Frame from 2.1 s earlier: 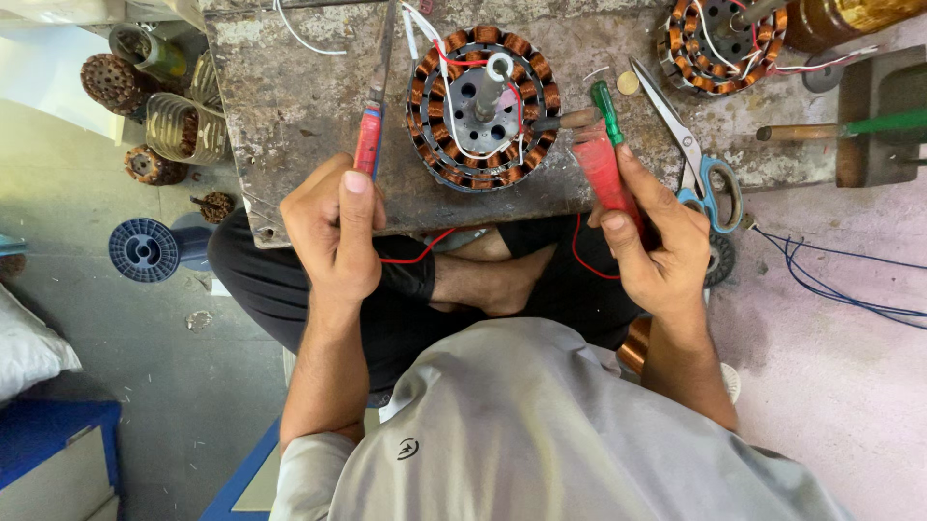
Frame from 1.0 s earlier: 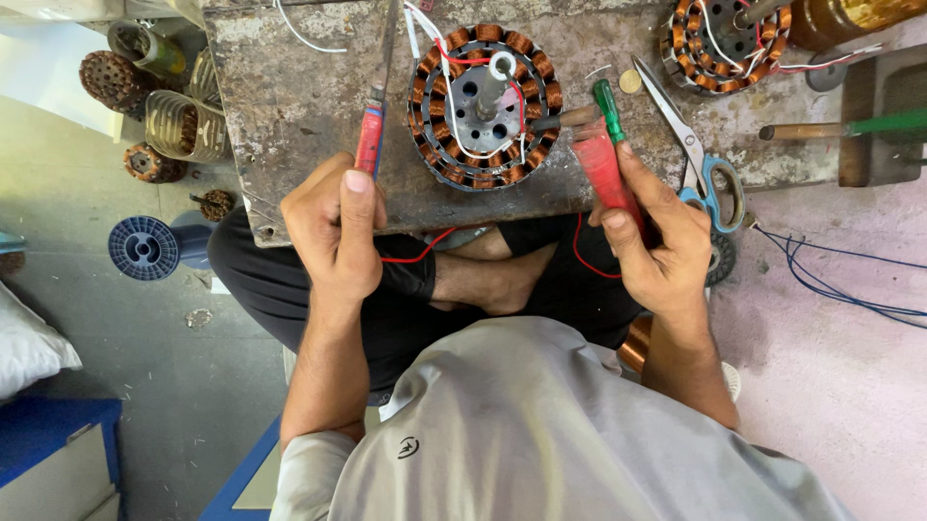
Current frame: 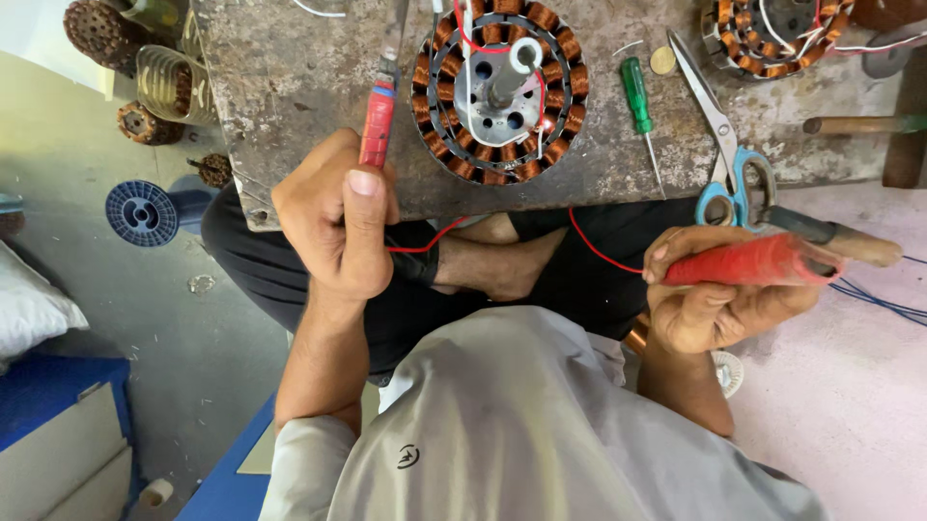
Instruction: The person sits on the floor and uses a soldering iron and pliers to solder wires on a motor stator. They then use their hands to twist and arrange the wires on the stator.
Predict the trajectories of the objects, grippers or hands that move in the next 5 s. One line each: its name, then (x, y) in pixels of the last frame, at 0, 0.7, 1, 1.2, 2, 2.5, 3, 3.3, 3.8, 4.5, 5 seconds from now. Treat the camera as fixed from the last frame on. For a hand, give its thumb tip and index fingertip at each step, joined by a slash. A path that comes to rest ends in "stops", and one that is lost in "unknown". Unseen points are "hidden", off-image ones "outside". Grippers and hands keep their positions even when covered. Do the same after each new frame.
red-handled soldering tool: (753, 263) (649, 174) (696, 243) (693, 267) (510, 220) (416, 246) (636, 282) (622, 195) (666, 235) (593, 197) (592, 200)
red and blue pliers: (381, 98) (397, 92) (378, 102) (383, 105) (368, 121) (374, 128) (356, 121) (364, 113) (379, 110) stops
copper-wound motor stator: (500, 90) (500, 90) (500, 90) (500, 90) (492, 110) (506, 101) (484, 110) stops
left hand: (366, 168)/(383, 211) (383, 151)/(390, 205) (368, 162)/(384, 209) (370, 170)/(383, 215) (355, 183)/(367, 219) (362, 193)/(377, 221) (342, 181)/(366, 227) (349, 170)/(367, 216) (366, 169)/(373, 211) stops
right hand: (711, 303)/(827, 266) (652, 229)/(682, 159) (636, 270)/(642, 231) (598, 272)/(609, 244) (472, 234)/(510, 187) (458, 259)/(471, 233) (542, 250)/(576, 225) (620, 239)/(663, 189) (646, 280)/(700, 221) (594, 233)/(630, 191) (591, 237)/(629, 194)

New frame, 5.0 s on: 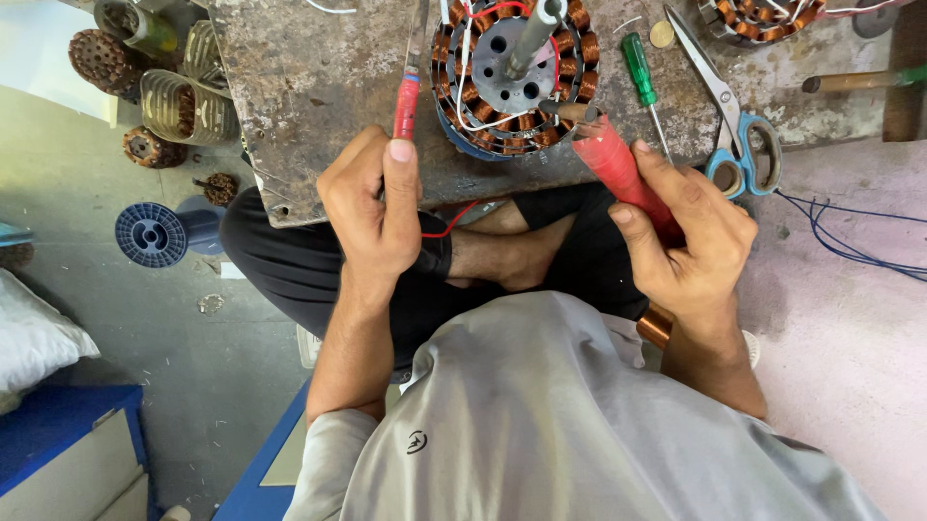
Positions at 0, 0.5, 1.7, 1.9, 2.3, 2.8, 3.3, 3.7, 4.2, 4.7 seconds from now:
red-handled soldering tool: (611, 162) (613, 161) (630, 169) (616, 163) (610, 163) (647, 177) (610, 163) stops
right hand: (611, 199)/(647, 152) (614, 197)/(651, 150) (619, 208)/(664, 157) (612, 199)/(651, 148) (610, 198)/(647, 147) (630, 205)/(679, 158) (611, 196)/(648, 148) stops

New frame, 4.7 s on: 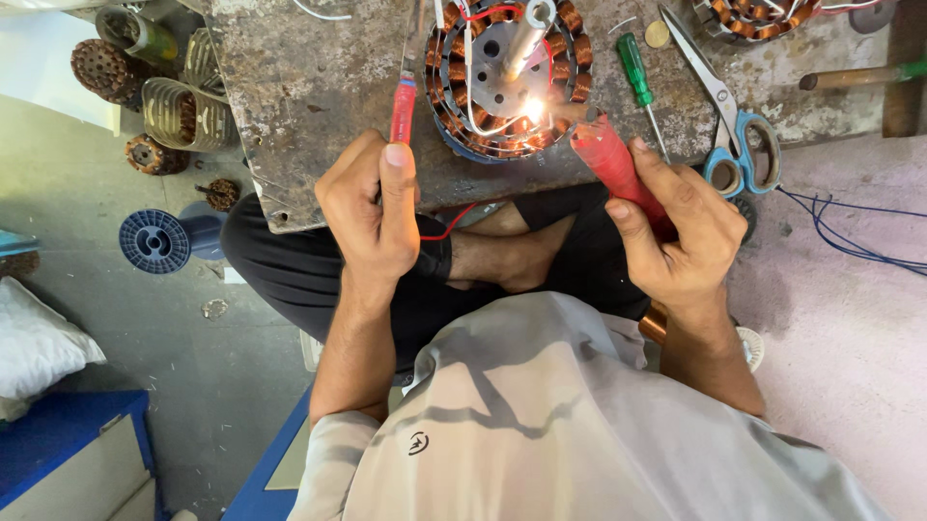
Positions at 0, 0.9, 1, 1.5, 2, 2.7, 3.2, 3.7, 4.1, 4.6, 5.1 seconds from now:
red-handled soldering tool: (608, 162) (629, 219) (617, 217) (606, 206) (608, 204) (608, 204) (636, 204) (606, 202) stops
right hand: (611, 197)/(646, 148) (616, 237)/(657, 198) (609, 237)/(647, 195) (599, 231)/(635, 188) (600, 229)/(637, 183) (600, 228)/(637, 182) (619, 226)/(660, 189) (598, 228)/(635, 181) stops

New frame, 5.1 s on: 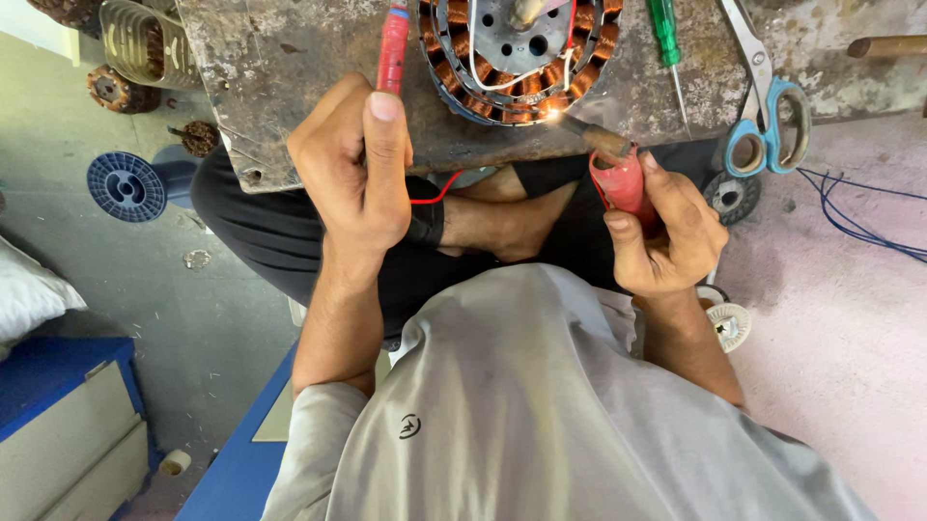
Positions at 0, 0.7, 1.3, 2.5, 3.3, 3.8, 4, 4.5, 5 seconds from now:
red-handled soldering tool: (618, 182) (662, 193) (617, 180) (616, 179) (618, 178) (697, 196) (695, 195) (724, 246) (730, 251)
red and blue pliers: (395, 28) (396, 22) (395, 24) (394, 25) (394, 24) (385, 22) (317, 25) (511, 202) (676, 212)
left hand: (383, 92)/(396, 152) (383, 92)/(394, 150) (384, 92)/(394, 150) (381, 92)/(392, 151) (379, 89)/(394, 150) (368, 94)/(388, 150) (312, 115)/(368, 161) (496, 281)/(480, 259) (645, 318)/(610, 261)
right hand: (609, 207)/(655, 162) (639, 217)/(686, 172) (609, 206)/(654, 159) (606, 205)/(651, 159) (608, 206)/(654, 159) (665, 235)/(705, 166) (668, 234)/(704, 168) (641, 282)/(623, 248) (625, 257)/(641, 229)

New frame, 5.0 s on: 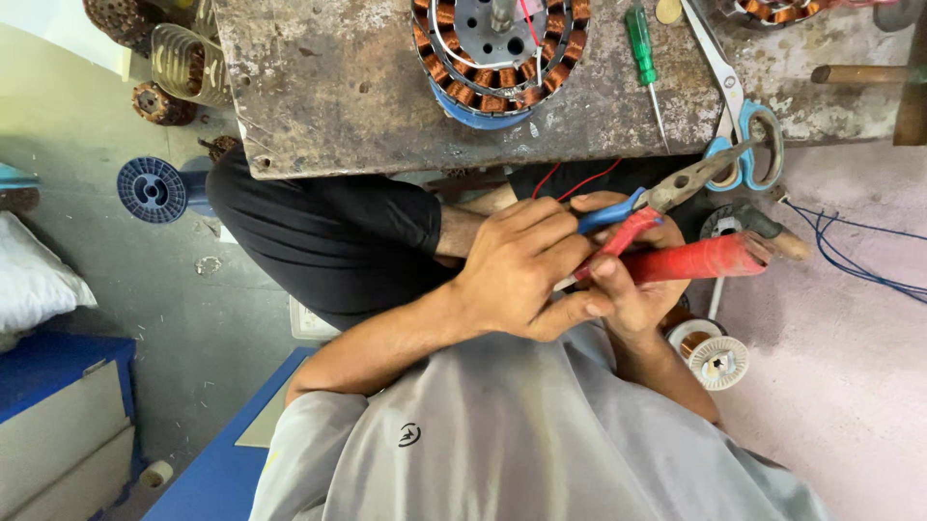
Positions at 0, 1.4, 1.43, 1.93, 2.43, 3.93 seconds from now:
red-handled soldering tool: (698, 259) (656, 221) (654, 221) (653, 226) (749, 250) (756, 211)
red and blue pliers: (640, 211) (592, 200) (591, 200) (593, 208) (684, 227) (672, 190)
copper-wound motor stator: (500, 26) outside outside outside stops
copper-wound motor stator: (779, 7) (779, 7) (779, 7) (779, 7) outside outside
left hand: (609, 310)/(580, 258) outside outside outside outside outside
right hand: (599, 261)/(617, 237) (582, 241)/(590, 225) (581, 241)/(588, 225) (583, 243)/(588, 233) (670, 261)/(673, 251) (664, 241)/(665, 211)

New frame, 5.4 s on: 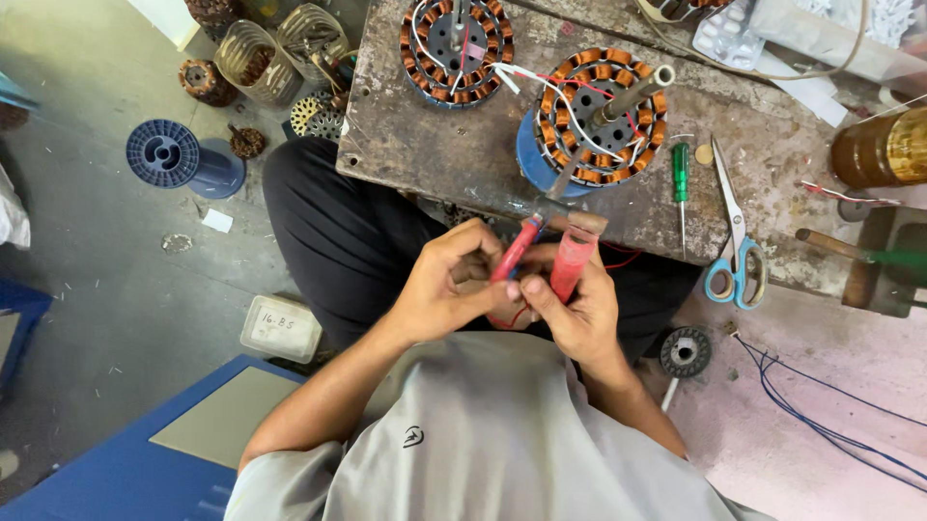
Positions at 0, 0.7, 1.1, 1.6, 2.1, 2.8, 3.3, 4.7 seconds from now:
red-handled soldering tool: (571, 260) (648, 269) (660, 273) (668, 274) (683, 210) (656, 203) (654, 201) (647, 208)
red and blue pliers: (530, 229) (471, 157) (470, 150) (475, 146) (470, 140) stops
left hand: (518, 293)/(497, 269) (446, 183)/(470, 217) (450, 179)/(469, 214) (459, 175)/(479, 209) (449, 167)/(464, 208) stops
right hand: (528, 277)/(530, 257) (593, 274)/(587, 272) (605, 279)/(598, 277) (616, 280)/(606, 275) (662, 241)/(667, 211) (641, 233)/(651, 206) (639, 233)/(653, 204) (630, 231)/(658, 206)

